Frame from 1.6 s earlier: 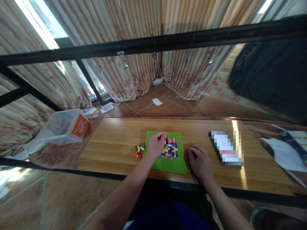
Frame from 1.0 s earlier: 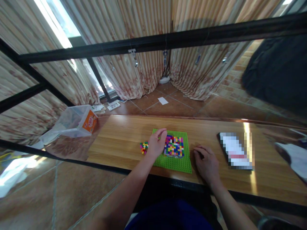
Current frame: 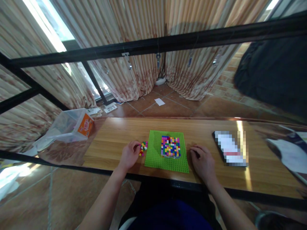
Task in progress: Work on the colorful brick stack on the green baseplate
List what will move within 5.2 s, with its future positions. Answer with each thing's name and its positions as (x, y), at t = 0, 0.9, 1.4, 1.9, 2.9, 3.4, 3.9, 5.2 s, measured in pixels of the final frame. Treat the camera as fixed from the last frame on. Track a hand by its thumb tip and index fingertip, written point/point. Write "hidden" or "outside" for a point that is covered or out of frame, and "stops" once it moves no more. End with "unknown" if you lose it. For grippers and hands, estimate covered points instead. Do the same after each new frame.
small dark brick: hidden (167, 163) (171, 156) (192, 158) (169, 138) (169, 138) (168, 138) hidden
left hand: (139, 146)/(142, 147) (166, 168)/(171, 161) (165, 163)/(169, 156) (131, 144)/(133, 143) (135, 136)/(137, 134) stops
right hand: (192, 150)/(190, 150) (172, 169)/(162, 163) (178, 165)/(171, 158) (194, 162)/(190, 159) (170, 137)/(169, 137) (168, 137)/(168, 137) (168, 137)/(168, 137) (165, 131)/(165, 138)

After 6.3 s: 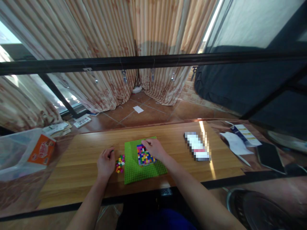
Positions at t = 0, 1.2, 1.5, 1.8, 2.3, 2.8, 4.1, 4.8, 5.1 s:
small yellow brick: hidden hidden hidden hidden hidden (138, 182) (147, 146) (145, 144) (145, 144)
left hand: (113, 152)/(115, 150) (113, 152)/(116, 150) (113, 152)/(115, 150) (113, 152)/(116, 150) (113, 152)/(113, 148) (142, 186)/(143, 177) (118, 167)/(118, 163) stops
right hand: (142, 141)/(145, 150) (125, 159)/(131, 142) (124, 163)/(132, 143) (126, 160)/(134, 141) (129, 157)/(128, 146) (141, 189)/(134, 187) (149, 147)/(147, 146) (144, 146)/(145, 142) (144, 147)/(145, 141)

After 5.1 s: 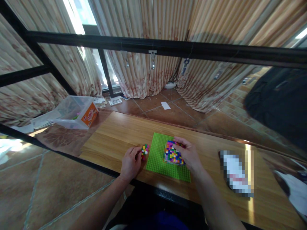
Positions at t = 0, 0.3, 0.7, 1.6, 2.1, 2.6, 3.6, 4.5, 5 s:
small white brick: hidden hidden hidden (147, 153) (181, 144) (177, 144) stops
left hand: (141, 153)/(143, 150) (141, 153)/(143, 150) (143, 158)/(145, 150) (143, 158)/(145, 151) (142, 157)/(145, 151) (142, 157)/(144, 151) (142, 156)/(144, 151) (144, 155)/(143, 150) (146, 157)/(145, 151)
right hand: (173, 145)/(174, 139) (173, 145)/(174, 138) (171, 146)/(169, 143) (148, 153)/(145, 153) (182, 145)/(180, 144) (177, 144)/(176, 143) (178, 144)/(177, 141) unknown

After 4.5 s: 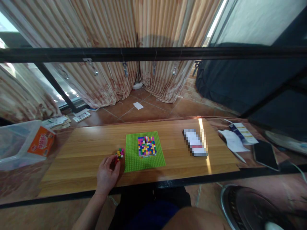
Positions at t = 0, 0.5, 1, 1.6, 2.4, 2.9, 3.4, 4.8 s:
small white brick: hidden hidden hidden hidden (138, 152) (149, 138) (147, 139) hidden

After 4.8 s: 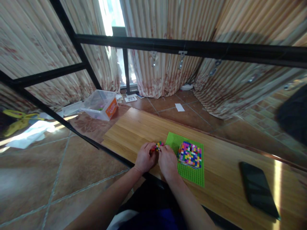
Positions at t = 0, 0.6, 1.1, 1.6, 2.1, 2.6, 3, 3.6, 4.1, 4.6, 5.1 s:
small pale brick: hidden (159, 150) (157, 149) (195, 146) (197, 146) (197, 145) (197, 144) (196, 144) (198, 144) (196, 145) (193, 146)
right hand: (162, 151)/(158, 150) (160, 151)/(157, 151) (160, 151)/(154, 150) (199, 154)/(193, 150) (200, 147)/(194, 146) (199, 146)/(194, 141) (198, 146)/(194, 142) (197, 147)/(193, 142) (199, 145)/(195, 142) (197, 144)/(191, 146) (195, 144)/(190, 146)

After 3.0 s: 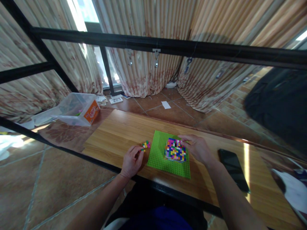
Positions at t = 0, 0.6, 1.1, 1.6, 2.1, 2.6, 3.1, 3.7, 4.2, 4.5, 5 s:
small light-colored brick: hidden hidden hidden hidden hidden hidden (143, 148) (187, 144) (181, 143) stops
right hand: (182, 142)/(178, 138) (181, 142)/(177, 138) (183, 140)/(179, 138) (181, 139)/(177, 142) (179, 140)/(175, 143) (159, 151)/(155, 149) (144, 151)/(141, 149) (188, 146)/(185, 144) (183, 143)/(179, 143) stops

